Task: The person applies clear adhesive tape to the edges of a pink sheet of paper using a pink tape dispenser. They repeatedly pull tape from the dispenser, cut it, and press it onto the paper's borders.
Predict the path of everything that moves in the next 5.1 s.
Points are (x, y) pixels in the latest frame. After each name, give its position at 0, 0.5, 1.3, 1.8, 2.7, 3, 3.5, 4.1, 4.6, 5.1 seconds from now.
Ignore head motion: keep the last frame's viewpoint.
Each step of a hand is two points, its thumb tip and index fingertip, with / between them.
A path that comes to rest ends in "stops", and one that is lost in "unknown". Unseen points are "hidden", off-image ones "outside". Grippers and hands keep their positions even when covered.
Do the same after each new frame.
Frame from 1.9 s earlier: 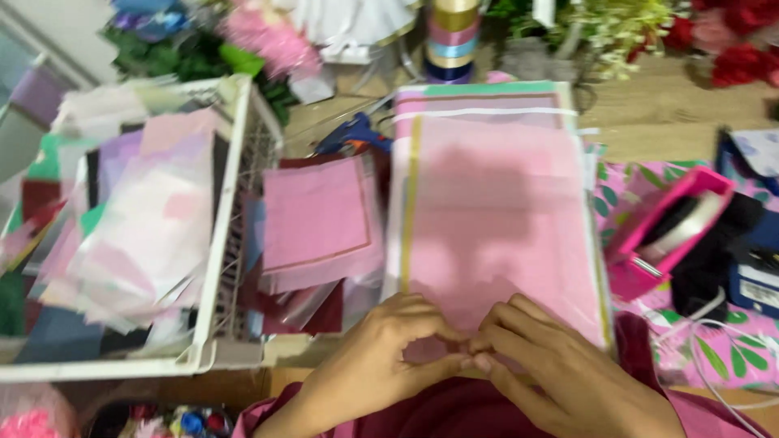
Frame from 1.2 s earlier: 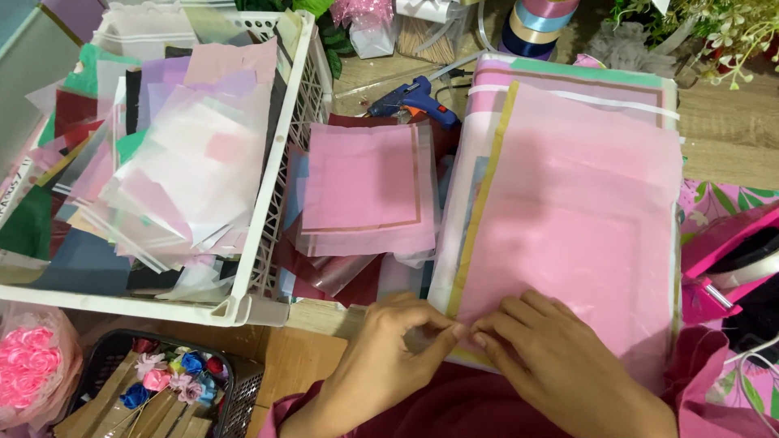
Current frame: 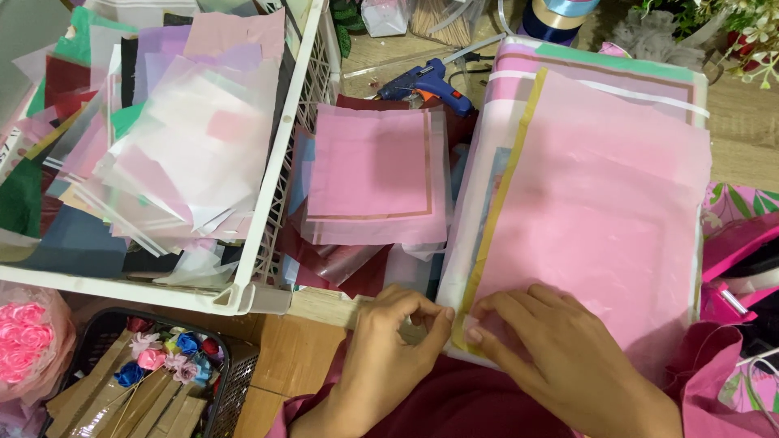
piece of clear tape: hidden hidden hidden hidden hidden (727, 307) (706, 310) (761, 332) (774, 359) (649, 351)
left hand: (448, 312)/(438, 328) (452, 317)/(446, 318) (444, 313)/(428, 228) (776, 329)/outside (696, 295)/(683, 278) (686, 290)/(677, 279) (679, 305)/(668, 283) (698, 316)/(732, 267) outside/(778, 366) (654, 353)/(650, 352)
right hand: (472, 338)/(481, 327) (474, 338)/(474, 326) (597, 392)/(593, 367) outside (763, 294)/(749, 306) (721, 312)/(710, 322) (701, 313)/(696, 324) (776, 347)/(755, 334) (746, 368)/(744, 366) (641, 369)/(637, 351)

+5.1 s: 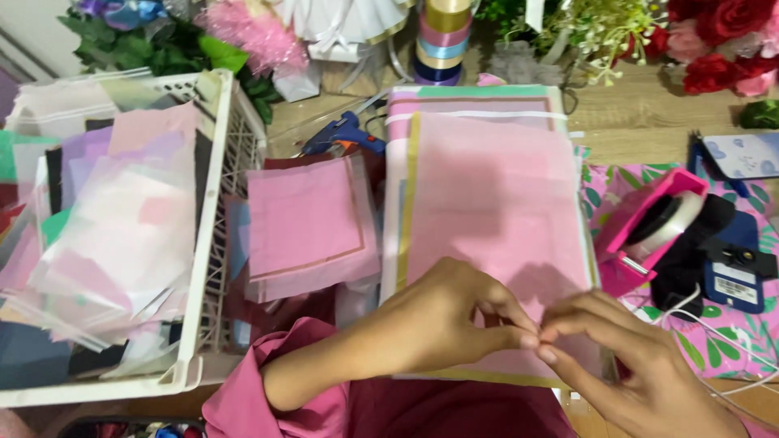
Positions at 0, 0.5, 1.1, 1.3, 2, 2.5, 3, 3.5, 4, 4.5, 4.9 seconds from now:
piece of clear tape: (538, 341) (413, 306) (391, 285) (387, 280) (396, 271) (396, 273) hidden hidden hidden hidden hidden
left hand: (533, 342)/(536, 342) (408, 304)/(409, 314) (381, 283)/(384, 300) (377, 273)/(377, 294) (383, 267)/(376, 286) (384, 271)/(374, 292) (382, 271)/(364, 271) (656, 289)/(655, 283) (613, 267)/(607, 254) (616, 268)/(609, 255) (613, 260)/(609, 258)
right hand: (541, 358)/(535, 343) (429, 320)/(416, 305) (402, 297)/(388, 287) (402, 290)/(389, 280) (417, 274)/(411, 269) (414, 276)/(410, 273) (423, 278)/(415, 278) (706, 308)/(708, 300) (641, 268)/(645, 259) (657, 250)/(641, 251) (655, 266)/(645, 262)

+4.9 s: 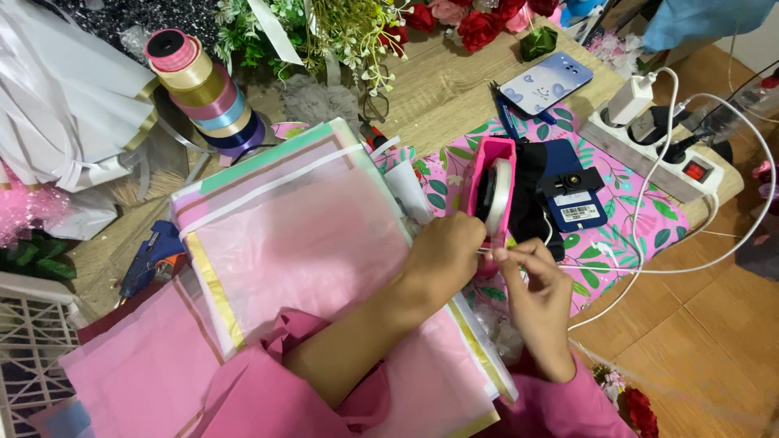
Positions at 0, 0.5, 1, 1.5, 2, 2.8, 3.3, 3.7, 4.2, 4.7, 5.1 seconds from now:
piece of clear tape: (494, 249) (490, 264) (488, 260) (488, 263) (481, 271) (501, 317) (453, 344) (336, 421) (245, 376) (232, 363) (239, 360)
left hand: (472, 253)/(468, 251) (475, 261)/(467, 251) (473, 258)/(467, 245) (479, 255)/(467, 243) (469, 254)/(465, 248) (478, 270)/(478, 242) (437, 315)/(440, 323) (324, 434)/(338, 395) (236, 381)/(243, 368) (237, 363)/(244, 353) (235, 367)/(239, 362)
right hand: (497, 254)/(488, 254) (492, 270)/(483, 297) (484, 261)/(478, 290) (486, 265)/(487, 296) (479, 273)/(475, 299) (529, 327)/(497, 320) (469, 378)/(462, 368) outside (250, 385)/(270, 373) (223, 368)/(271, 361) (240, 355)/(279, 351)

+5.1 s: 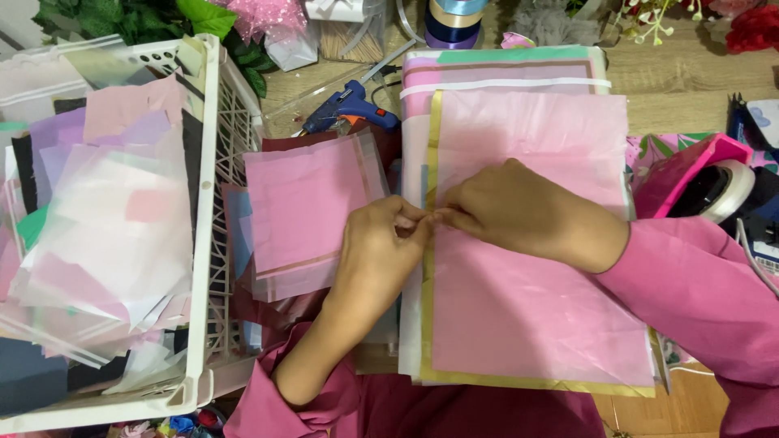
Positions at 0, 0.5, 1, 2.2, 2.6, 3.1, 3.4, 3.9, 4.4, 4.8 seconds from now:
piece of clear tape: hidden hidden hidden hidden (713, 253) (688, 259) (681, 260) (698, 262) outside (670, 272)
left hand: (429, 220)/(427, 219) (423, 225)/(396, 215) (420, 221)/(406, 213) (638, 257)/(628, 247) (624, 242)/(631, 250) (628, 243)/(631, 251) (623, 242)/(632, 253) (616, 237)/(624, 249) outside (666, 270)/(663, 243)
right hand: (440, 212)/(467, 228) (451, 214)/(470, 230) (500, 212)/(524, 198) (701, 237)/(685, 240) (713, 261)/(697, 253) (687, 262)/(667, 290) (676, 264)/(673, 296) (700, 266)/(680, 293) outside (704, 305)/(681, 318)

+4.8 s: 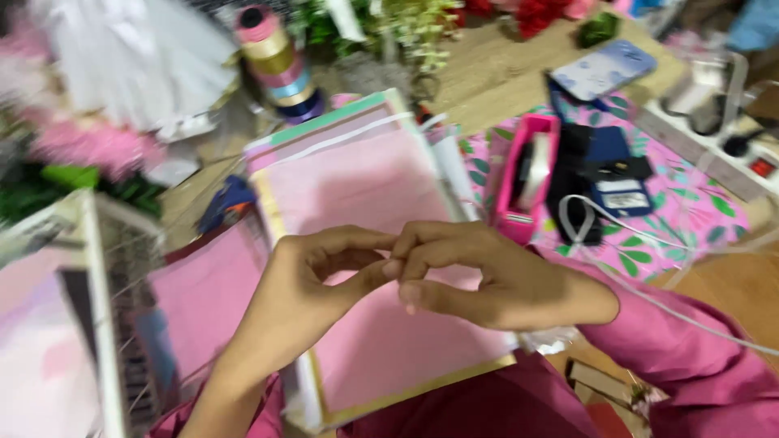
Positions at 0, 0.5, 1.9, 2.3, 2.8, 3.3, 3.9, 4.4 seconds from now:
piece of clear tape: (397, 273) (269, 301) (277, 238) (279, 238) stops
left hand: (400, 271)/(405, 247) (265, 297)/(274, 275) (268, 246)/(258, 229) (269, 245)/(261, 234) (273, 248)/(270, 230) (272, 248)/(272, 231) (282, 245)/(278, 241) (280, 247)/(278, 243)
right hand: (407, 293)/(407, 307) (275, 312)/(283, 319) (285, 235)/(301, 247) (290, 232)/(304, 247) (287, 238)/(313, 233) (292, 237)/(320, 230) (292, 237)/(308, 223) (292, 235)/(295, 232)

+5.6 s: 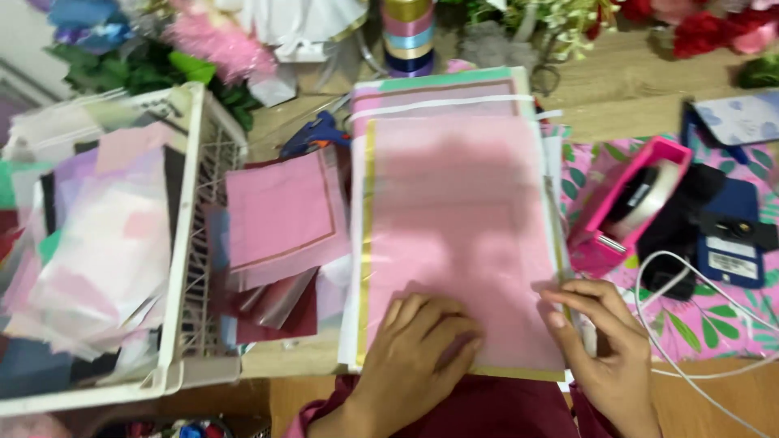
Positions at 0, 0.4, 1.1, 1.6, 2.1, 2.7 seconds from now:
left hand: (478, 342)/(473, 334) (469, 330)/(461, 318) (539, 379)/(537, 341) (593, 248)/(597, 237) (572, 245)/(571, 237) (573, 246)/(572, 238)
right hand: (553, 314)/(547, 294) (502, 337)/(498, 304) (604, 322)/(592, 310) (647, 303)/(670, 266) (625, 234)/(625, 231) (622, 224)/(613, 231)

